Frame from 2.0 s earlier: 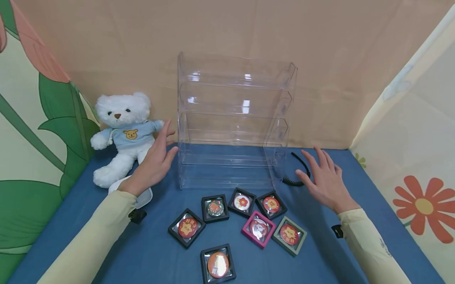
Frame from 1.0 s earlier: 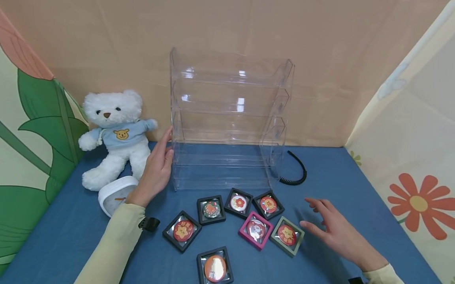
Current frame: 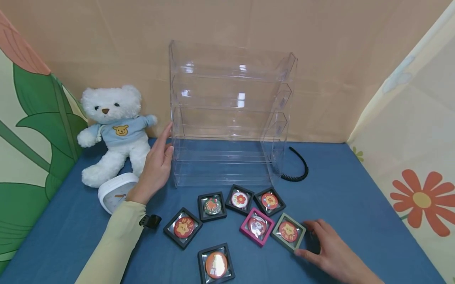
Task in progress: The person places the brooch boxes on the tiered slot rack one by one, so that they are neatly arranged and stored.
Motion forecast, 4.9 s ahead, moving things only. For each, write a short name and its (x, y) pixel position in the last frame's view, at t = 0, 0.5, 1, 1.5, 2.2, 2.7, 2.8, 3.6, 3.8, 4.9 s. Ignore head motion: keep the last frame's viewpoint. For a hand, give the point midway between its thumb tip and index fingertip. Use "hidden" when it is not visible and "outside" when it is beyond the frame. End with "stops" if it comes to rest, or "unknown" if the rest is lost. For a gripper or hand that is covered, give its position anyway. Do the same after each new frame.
green brooch box with red badge: (289, 232) (288, 232) (290, 232) (293, 235) (295, 235) (296, 232) (297, 231) (296, 222) (293, 219) (269, 202)
right hand: (293, 238) (291, 240) (292, 240) (295, 240) (299, 237) (302, 232) (303, 232) (304, 222) (301, 219) (278, 202)

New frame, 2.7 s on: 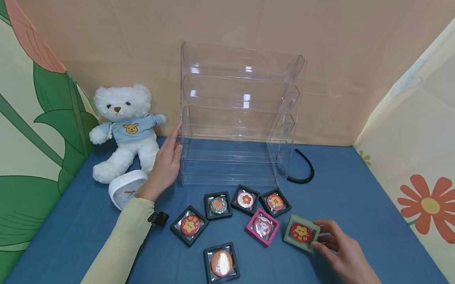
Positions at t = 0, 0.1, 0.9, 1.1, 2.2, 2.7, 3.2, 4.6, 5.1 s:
green brooch box with red badge: (301, 234) (302, 233) (301, 223) (299, 220) (275, 202) (264, 192) (258, 184) (238, 154) (233, 145)
right hand: (307, 234) (308, 233) (309, 223) (307, 221) (284, 203) (273, 194) (267, 186) (245, 156) (240, 146)

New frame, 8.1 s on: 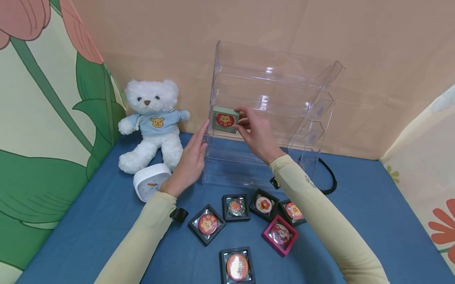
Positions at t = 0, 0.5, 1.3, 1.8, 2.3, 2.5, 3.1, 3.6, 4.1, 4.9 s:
right hand: (231, 120) (230, 120) (249, 122) (255, 144) (273, 167) (282, 174) (300, 192) (309, 204) (315, 211) (308, 210)

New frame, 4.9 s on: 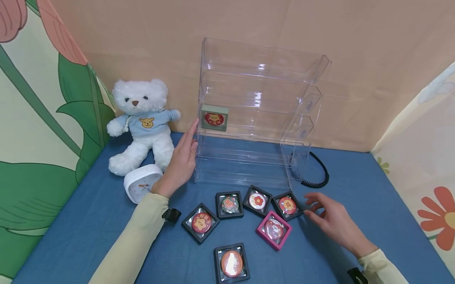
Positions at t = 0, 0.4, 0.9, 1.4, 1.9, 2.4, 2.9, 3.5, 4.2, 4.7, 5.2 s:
black brooch box with red and yellow badge: (287, 206) (287, 206) (287, 205) (288, 205) (294, 208) (296, 208) (297, 209) (299, 201) (289, 187) (282, 170) (272, 152)
right hand: (300, 204) (297, 205) (293, 202) (292, 203) (300, 210) (302, 209) (304, 205) (308, 199) (301, 187) (296, 170) (286, 153)

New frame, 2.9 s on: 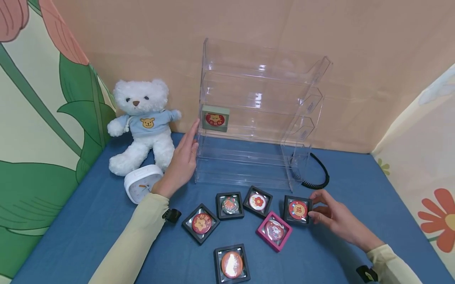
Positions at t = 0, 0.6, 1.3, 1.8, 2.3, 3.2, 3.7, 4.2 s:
black brooch box with red and yellow badge: (297, 210) (299, 202) (290, 188) (283, 171) (273, 153) (259, 124) (250, 117) (244, 117)
right hand: (305, 206) (309, 200) (302, 188) (296, 171) (287, 154) (270, 125) (260, 117) (254, 117)

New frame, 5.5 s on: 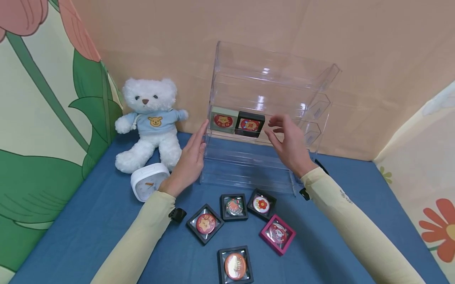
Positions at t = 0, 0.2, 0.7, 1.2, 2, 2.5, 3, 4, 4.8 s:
right hand: (265, 126) (269, 130) (273, 149) (277, 174) (286, 214) (287, 230) (285, 241) (281, 241) (286, 239)

